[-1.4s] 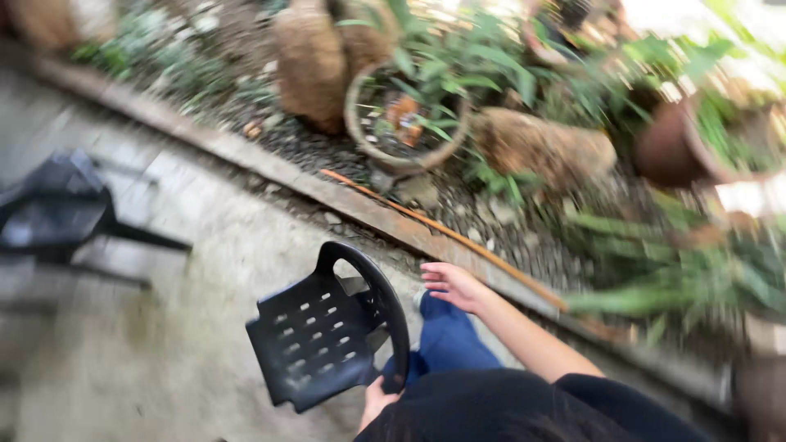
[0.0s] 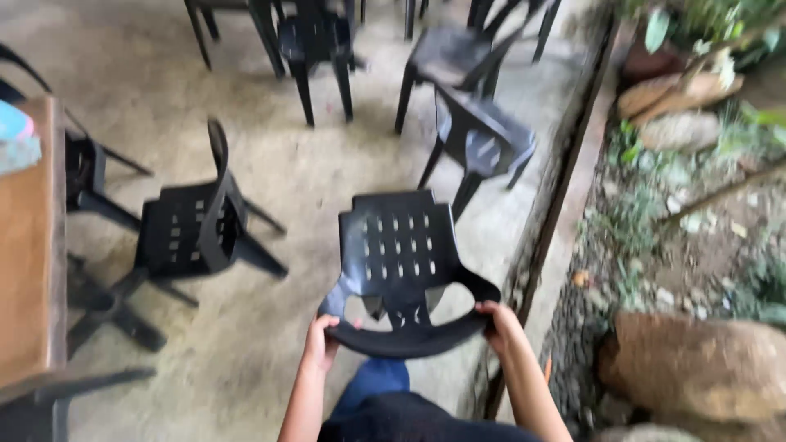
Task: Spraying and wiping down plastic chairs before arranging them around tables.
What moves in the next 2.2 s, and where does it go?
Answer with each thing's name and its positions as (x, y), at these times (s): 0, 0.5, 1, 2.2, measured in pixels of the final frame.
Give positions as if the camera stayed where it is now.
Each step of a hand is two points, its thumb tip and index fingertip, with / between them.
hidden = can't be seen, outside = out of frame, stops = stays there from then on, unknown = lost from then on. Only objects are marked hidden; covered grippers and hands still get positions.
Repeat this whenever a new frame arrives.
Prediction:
black plastic chair with perforated seat: (400, 273) (390, 167) (388, 94) (371, 68)
left hand: (343, 309)/(337, 297) (340, 186)/(331, 178) (355, 113)/(340, 110) (441, 57)/(422, 61)
right hand: (478, 298)/(481, 296) (453, 197)/(454, 204) (454, 127)/(454, 128) (517, 118)/(499, 145)

